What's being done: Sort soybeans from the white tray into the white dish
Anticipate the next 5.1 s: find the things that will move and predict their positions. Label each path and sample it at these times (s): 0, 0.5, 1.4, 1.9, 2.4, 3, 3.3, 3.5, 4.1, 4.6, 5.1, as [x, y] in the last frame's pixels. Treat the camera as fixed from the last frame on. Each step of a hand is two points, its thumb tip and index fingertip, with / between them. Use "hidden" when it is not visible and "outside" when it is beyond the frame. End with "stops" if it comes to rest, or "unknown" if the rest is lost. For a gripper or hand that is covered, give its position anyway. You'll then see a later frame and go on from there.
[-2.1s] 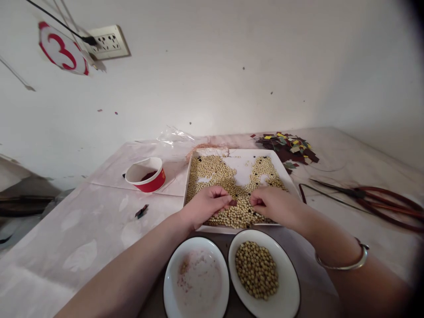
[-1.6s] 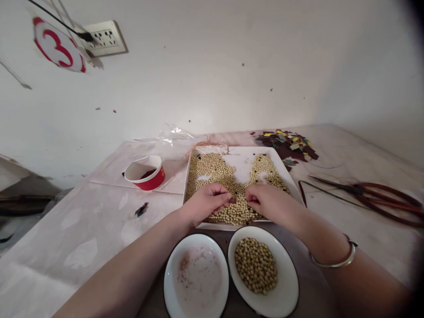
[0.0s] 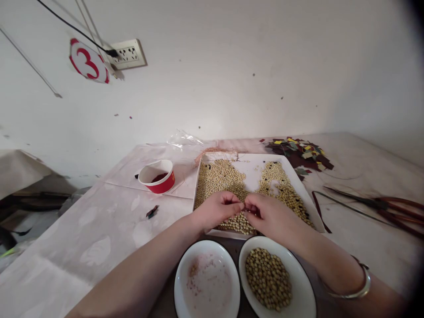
right hand: [248, 212]/[251, 216] [254, 209]/[251, 215] [266, 212]/[266, 216] [267, 213]/[267, 216] [256, 210]/[257, 214] [250, 209]/[251, 216] [252, 208]/[253, 214] [259, 231]/[259, 235] [266, 214]/[265, 217] [260, 215]/[261, 220] [250, 214]/[253, 219]

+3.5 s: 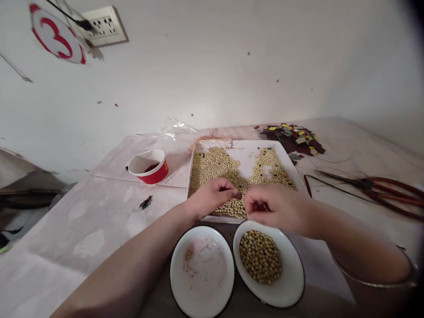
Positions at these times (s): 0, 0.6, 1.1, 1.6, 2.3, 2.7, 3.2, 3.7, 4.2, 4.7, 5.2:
small dark red sandpaper piece: [238, 196] [239, 196] [239, 197] [237, 197] [238, 195] [238, 196] [236, 195] [238, 195] [238, 191] [239, 190] [249, 208]
right hand: [252, 214]/[252, 218] [259, 198]/[258, 202] [253, 200]/[254, 204] [244, 199]/[246, 204] [248, 195]/[248, 196] [250, 195]/[252, 200] [240, 196]/[241, 199] [240, 198]/[243, 199] [241, 195]/[245, 198] [241, 194]/[247, 198] [252, 211]/[254, 214]

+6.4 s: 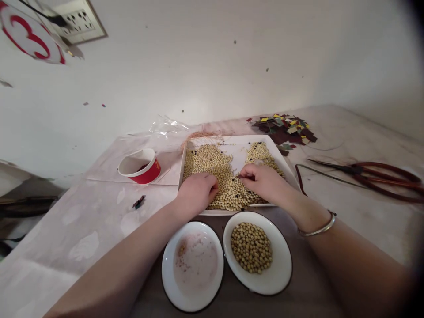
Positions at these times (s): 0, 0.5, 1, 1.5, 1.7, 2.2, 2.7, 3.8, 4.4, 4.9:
small dark red sandpaper piece: [238, 177] [236, 178] [226, 186] [226, 189] [226, 189] [226, 188] [227, 189] hidden [227, 184] [226, 185]
left hand: [216, 189]/[215, 191] [217, 189]/[217, 190] [223, 185]/[223, 184] [227, 191]/[226, 189] [226, 190]/[227, 188] [224, 188]/[227, 187] [224, 189]/[224, 190] [237, 210]/[238, 213] [207, 190]/[204, 191] [205, 194]/[205, 196]
right hand: [242, 180]/[242, 183] [240, 180]/[241, 183] [230, 188]/[228, 192] [226, 194]/[224, 196] [227, 193]/[224, 197] [227, 192]/[225, 195] [227, 193]/[227, 197] [230, 190]/[228, 193] stops

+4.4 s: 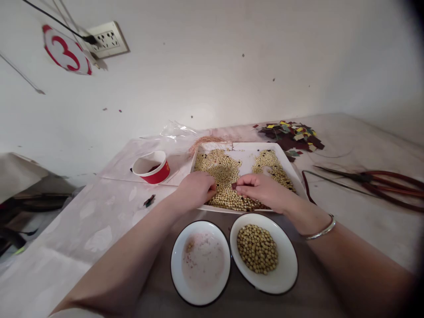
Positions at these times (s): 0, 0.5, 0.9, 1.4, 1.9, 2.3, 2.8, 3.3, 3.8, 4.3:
left hand: [214, 191]/[212, 193] [213, 195]/[213, 197] [233, 193]/[232, 196] [231, 190]/[228, 193] [234, 193]/[231, 195] [241, 204]/[241, 207] [214, 191]/[212, 192] [212, 192]/[212, 194] [235, 195]/[233, 197] [234, 193]/[231, 194]

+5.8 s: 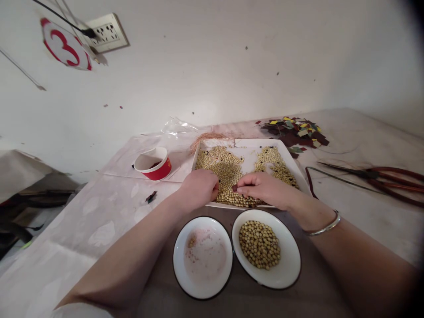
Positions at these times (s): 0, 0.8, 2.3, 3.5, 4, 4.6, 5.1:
left hand: [215, 189]/[214, 191] [234, 190]/[232, 190] [233, 189]/[233, 191] [238, 193]/[235, 194] [216, 187]/[214, 190] [233, 190]/[233, 192] [235, 191]/[233, 191]

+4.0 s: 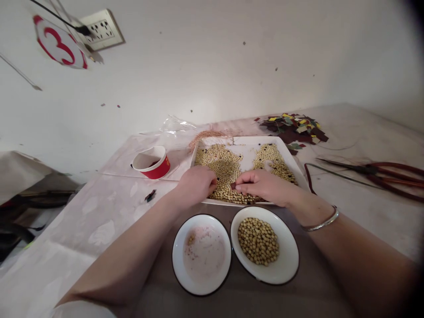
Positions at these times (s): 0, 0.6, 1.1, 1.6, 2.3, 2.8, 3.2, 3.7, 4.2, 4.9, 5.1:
left hand: [214, 185]/[213, 188] [231, 188]/[231, 189] [233, 188]/[231, 188] [231, 184]/[230, 186] [230, 183]/[228, 184] [236, 195]/[236, 197] [213, 185]/[211, 187] [227, 187]/[227, 188] [231, 187]/[230, 188] stops

